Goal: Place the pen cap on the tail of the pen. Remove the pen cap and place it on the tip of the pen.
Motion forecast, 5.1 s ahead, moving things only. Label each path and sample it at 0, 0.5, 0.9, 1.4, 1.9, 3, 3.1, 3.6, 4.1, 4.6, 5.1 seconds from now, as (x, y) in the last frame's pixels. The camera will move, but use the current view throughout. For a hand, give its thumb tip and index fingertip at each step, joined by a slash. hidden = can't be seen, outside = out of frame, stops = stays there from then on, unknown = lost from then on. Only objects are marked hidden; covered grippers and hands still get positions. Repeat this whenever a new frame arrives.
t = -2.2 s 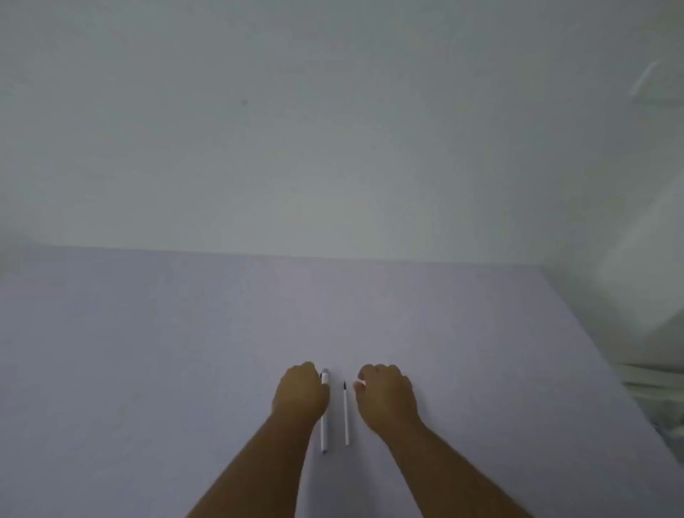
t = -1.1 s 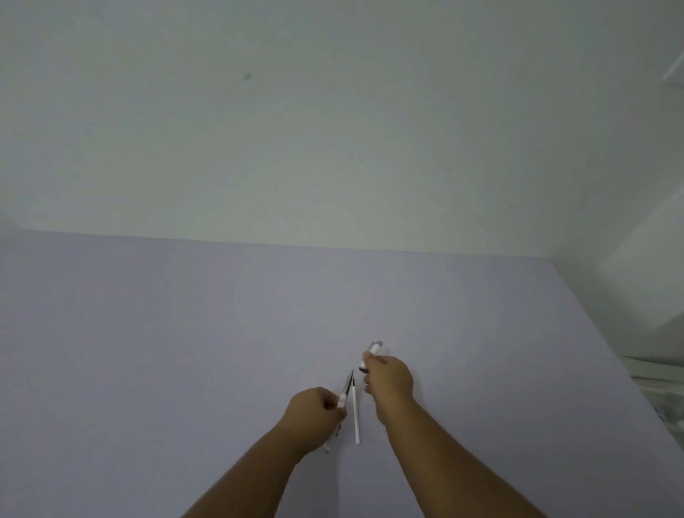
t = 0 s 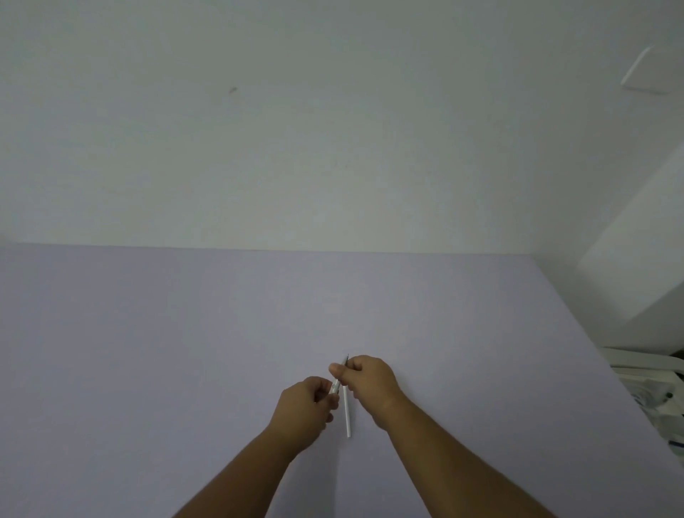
white pen barrel: (330, 399) (324, 411) (327, 406) (330, 402) (330, 403) (330, 403) (329, 402) (316, 421) (317, 430) (325, 424) (321, 427)
silver pen tip section: (342, 370) (342, 373) (342, 377) (344, 378) (342, 380) (353, 365) (356, 359) (359, 386) (359, 398) (358, 412) (358, 412)
clear pen refill with dark tip: hidden hidden hidden hidden hidden hidden (343, 379) (330, 380) (332, 392) (379, 363) (392, 405)
left hand: (328, 393)/(336, 396) (328, 394)/(336, 399) (325, 398)/(334, 401) (325, 399)/(334, 401) (325, 399)/(333, 401) (329, 399)/(336, 402) (327, 399)/(338, 391) (317, 410)/(331, 395) (318, 422)/(330, 405) (327, 412)/(339, 398) (326, 417)/(330, 401)
right hand: (330, 364)/(339, 380) (338, 374)/(333, 370) (338, 368)/(338, 370) (339, 374)/(338, 371) (338, 367)/(340, 372) (347, 367)/(341, 361) (350, 364)/(343, 353) (363, 394)/(357, 388) (362, 396)/(362, 398) (383, 357)/(377, 366) (382, 386)/(390, 397)

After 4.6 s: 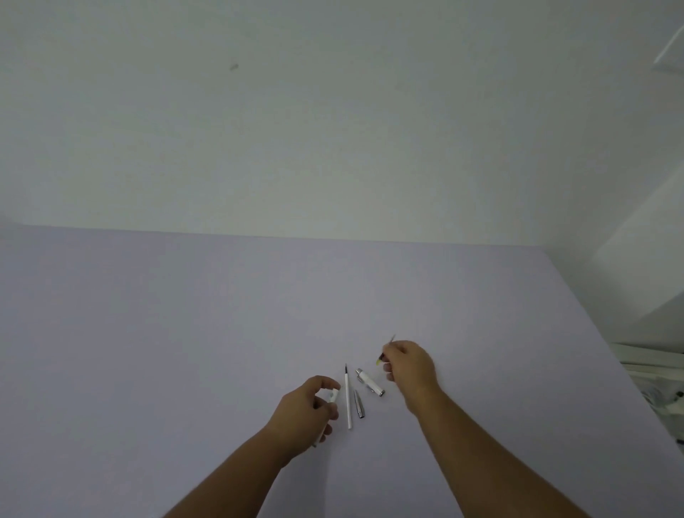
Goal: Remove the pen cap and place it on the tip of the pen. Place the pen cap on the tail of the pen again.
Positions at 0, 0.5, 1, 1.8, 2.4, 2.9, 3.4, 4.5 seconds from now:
white pen barrel: (326, 415) (322, 418) (316, 412) (317, 405) (330, 405) (322, 417) (330, 410) (342, 396)
silver pen tip section: (359, 404) (359, 404) (359, 404) (359, 404) (359, 404) (359, 401) (369, 348) (359, 366)
clear pen refill with dark tip: (383, 356) (394, 397) hidden hidden hidden (392, 384) hidden hidden
white pen refill: (348, 398) (348, 398) (348, 398) (342, 357) (341, 378) (335, 383) (345, 385) hidden
left hand: (329, 404)/(341, 390) (327, 408)/(331, 393) (323, 398)/(321, 390) (323, 397)/(327, 391) (336, 391)/(339, 381) (329, 402)/(335, 390) (334, 406)/(343, 396) (346, 390)/(348, 389)
right hand: (387, 349)/(380, 358) (385, 378)/(393, 390) (348, 370)/(354, 385) (353, 338)/(349, 348) (341, 370)/(345, 379) (361, 394)/(368, 394) (368, 346)/(364, 352) (349, 368)/(353, 371)

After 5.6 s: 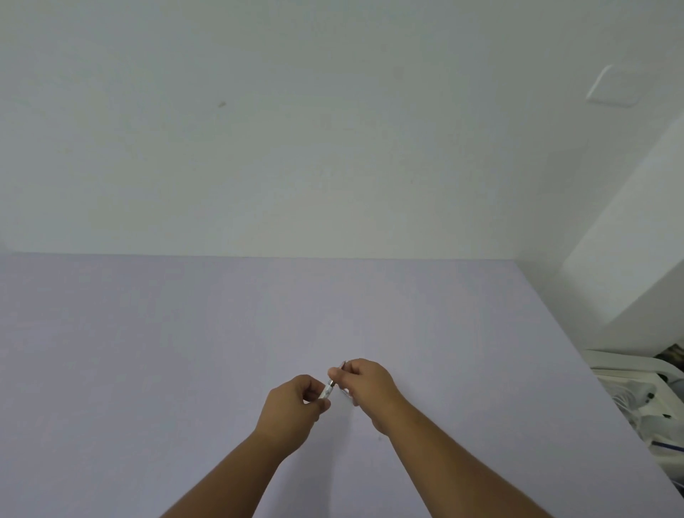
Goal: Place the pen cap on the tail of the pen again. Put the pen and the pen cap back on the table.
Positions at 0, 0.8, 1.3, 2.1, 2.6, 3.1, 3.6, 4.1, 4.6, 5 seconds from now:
white pen barrel: (320, 404) (321, 401) (325, 403) (327, 399) (316, 409) (307, 414) (303, 417) (305, 421) (315, 422) (320, 418)
white pen cap: (347, 394) (347, 394) (347, 394) (347, 394) (349, 390) (339, 399) (327, 410) (335, 362) (334, 356) (331, 368)
silver pen tip section: (337, 376) (336, 376) (340, 379) (342, 376) (326, 367) (316, 373) (312, 376) (316, 380) (327, 381) hidden
right hand: (328, 368)/(339, 383) (326, 366)/(329, 379) (325, 366)/(348, 385) (329, 367)/(346, 384) (355, 377)/(353, 384) (349, 389)/(350, 392) (328, 398)/(337, 397) (331, 357)/(332, 361) (331, 353)/(331, 354) (325, 364)/(323, 366)

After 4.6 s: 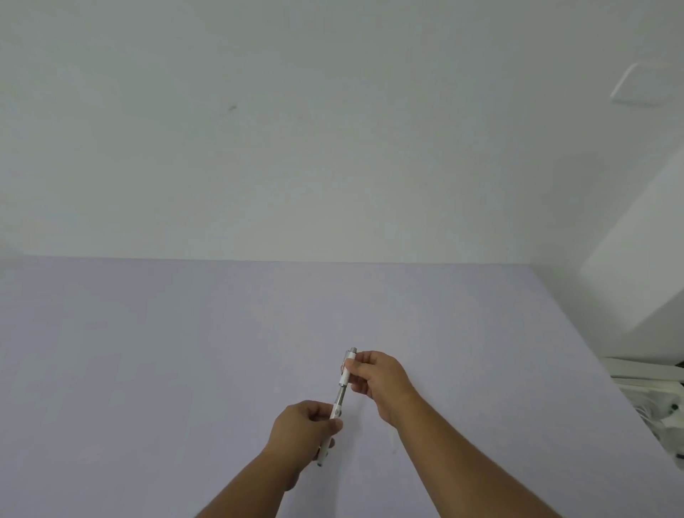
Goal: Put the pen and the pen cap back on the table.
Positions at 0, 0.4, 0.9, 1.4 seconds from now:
white pen cap: (347, 366) (344, 379) (337, 384) (339, 391)
right hand: (344, 363)/(344, 365) (339, 375)/(336, 377) (376, 373)/(369, 378) (379, 410)/(381, 412)

